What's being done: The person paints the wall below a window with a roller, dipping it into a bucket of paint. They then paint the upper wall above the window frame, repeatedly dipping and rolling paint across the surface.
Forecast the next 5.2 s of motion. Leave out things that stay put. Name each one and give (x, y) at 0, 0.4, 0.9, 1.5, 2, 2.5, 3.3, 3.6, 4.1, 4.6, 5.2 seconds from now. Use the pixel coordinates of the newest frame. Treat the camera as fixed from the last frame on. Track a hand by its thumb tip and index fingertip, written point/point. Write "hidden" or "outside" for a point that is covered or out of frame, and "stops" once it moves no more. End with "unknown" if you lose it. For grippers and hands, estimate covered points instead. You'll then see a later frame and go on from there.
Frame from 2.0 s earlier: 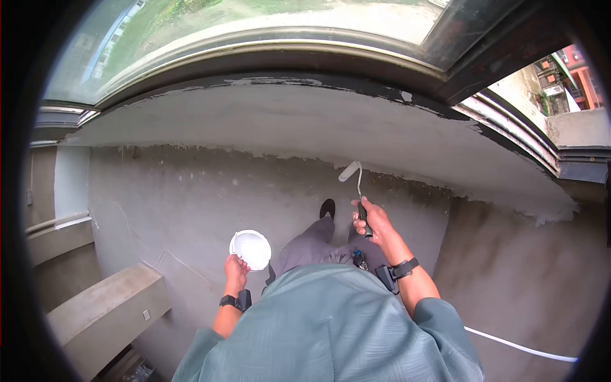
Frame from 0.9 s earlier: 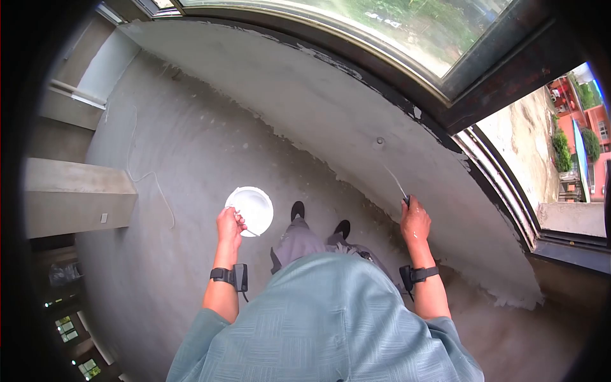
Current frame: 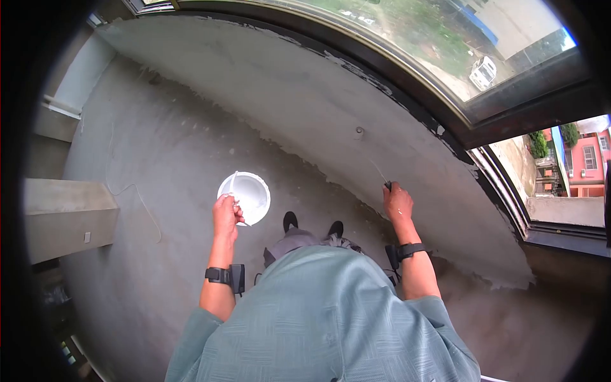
small white paint bucket: (245, 198) (252, 200) (252, 194) (263, 190) (266, 186) (255, 193) (268, 179) (276, 179) (273, 170) (273, 167) (262, 160)
small paint roller with black handle: (374, 162) (394, 177) (304, 200) (295, 200) (298, 198) (286, 202) (302, 197) (302, 198) (303, 190) (305, 183) (366, 139)
left hand: (232, 198)/(236, 200) (238, 200)/(242, 203) (244, 195)/(250, 198) (261, 193)/(266, 201) (281, 199)/(284, 205) (273, 204)/(274, 208) (272, 187)/(275, 191) (293, 191)/(291, 194) (286, 186)/(290, 191) (271, 169)/(278, 175) (254, 160)/(259, 162)
right hand: (389, 190)/(397, 193) (402, 203)/(410, 206) (340, 214)/(351, 210) (314, 209)/(315, 206) (313, 201)/(314, 196) (297, 208)/(305, 205) (324, 211)/(335, 208) (313, 208)/(325, 208) (314, 200)/(325, 197) (337, 202)/(348, 198) (388, 170)/(398, 172)

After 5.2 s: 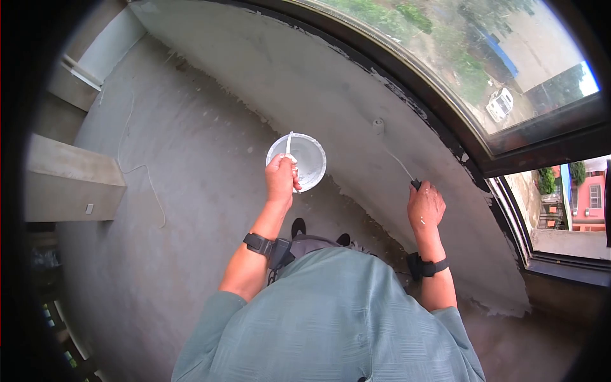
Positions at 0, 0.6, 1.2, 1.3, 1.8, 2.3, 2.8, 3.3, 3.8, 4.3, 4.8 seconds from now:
small white paint bucket: (297, 161) (253, 198) (235, 196) (235, 193) (244, 189) (234, 201) (241, 202) (240, 192) (236, 194) (236, 186) (227, 176)
small paint roller with black handle: (396, 158) (384, 158) (349, 124) (364, 138) (398, 180) (342, 117) (376, 150) (425, 196) (378, 139) (425, 203) (384, 158)
left hand: (289, 160)/(294, 163) (244, 195)/(248, 198) (223, 192)/(226, 195) (224, 191)/(226, 194) (232, 186)/(235, 191) (220, 202)/(223, 204) (221, 202)/(224, 204) (223, 191)/(225, 192) (216, 192)/(218, 193) (219, 182)/(222, 183) (211, 176)/(213, 176)
right hand: (412, 189)/(421, 192) (387, 186)/(396, 194) (356, 151)/(366, 158) (368, 165)/(378, 172) (397, 205)/(404, 215) (350, 142)/(359, 148) (386, 177)/(392, 183) (427, 221)/(432, 228) (390, 166)/(397, 176) (429, 226)/(435, 233) (391, 181)/(399, 189)

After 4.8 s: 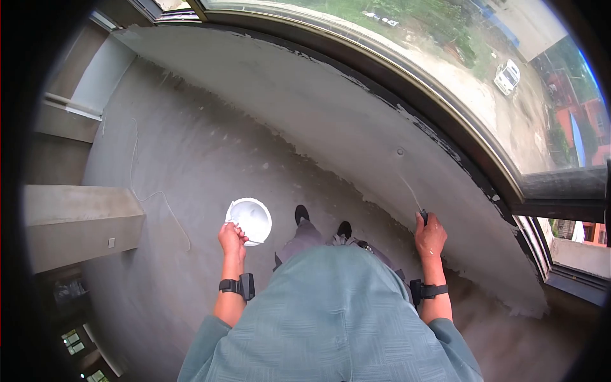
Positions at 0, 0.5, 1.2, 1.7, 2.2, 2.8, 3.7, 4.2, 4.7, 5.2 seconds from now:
small white paint bucket: (249, 221) (232, 216) (241, 206) (239, 214) (242, 217) (230, 223) (232, 219) (227, 222) (229, 219) (231, 218)
small paint roller with black handle: (411, 189) (357, 142) (395, 166) (353, 137) (399, 178) (330, 128) (373, 164) (315, 124) (359, 150) (331, 135)
left hand: (233, 223)/(234, 223) (219, 218)/(221, 217) (227, 207)/(229, 207) (226, 214)/(228, 214) (228, 218)/(230, 219) (218, 226)/(221, 226) stops
right hand: (419, 215)/(427, 221) (371, 168)/(384, 174) (405, 198)/(416, 209) (369, 167)/(383, 177) (408, 206)/(418, 215) (340, 149)/(354, 155) (378, 186)/(387, 199) (322, 143)/(331, 153) (368, 175)/(375, 186) (338, 153)/(346, 163)

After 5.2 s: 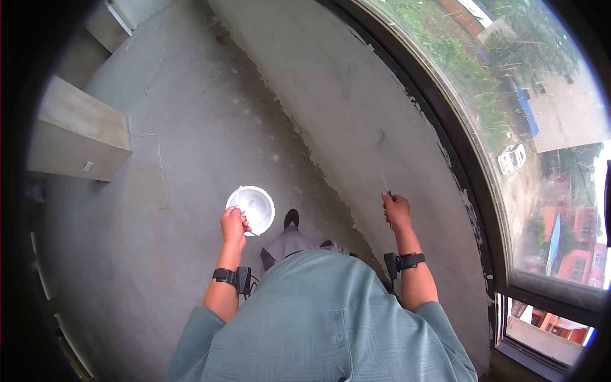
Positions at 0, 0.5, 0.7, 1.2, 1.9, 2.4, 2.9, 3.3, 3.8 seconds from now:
small white paint bucket: (251, 210) (249, 213) (257, 209) (267, 208) (252, 207) (266, 210) (266, 213) (251, 215) (253, 212)
small paint roller with black handle: (383, 174) (380, 171) (400, 203) (401, 201) (367, 141) (411, 225) (397, 202) (363, 145) (379, 163)
left hand: (237, 209)/(241, 211) (237, 209)/(238, 210) (243, 206)/(244, 207) (251, 204)/(253, 205) (238, 204)/(241, 205) (251, 205)/(253, 207) (250, 209)/(252, 209) (236, 212)/(238, 212) (235, 206)/(237, 207)
right hand: (383, 193)/(384, 204) (384, 192)/(386, 203) (403, 227)/(403, 235) (401, 227)/(399, 236) (369, 164)/(371, 177) (409, 250)/(409, 259) (398, 225)/(399, 234) (364, 166)/(368, 180) (380, 186)/(380, 197)

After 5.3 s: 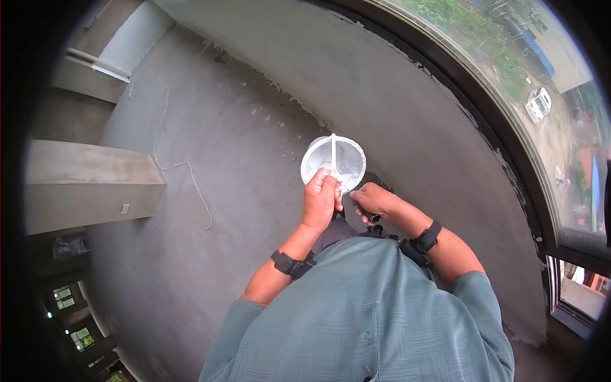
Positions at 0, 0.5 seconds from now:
small white paint bucket: (334, 163) (322, 150)
small paint roller with black handle: (348, 193) (332, 180)
left hand: (331, 174)/(337, 181) (307, 158)/(312, 166)
right hand: (352, 196)/(356, 209) (338, 187)/(341, 201)

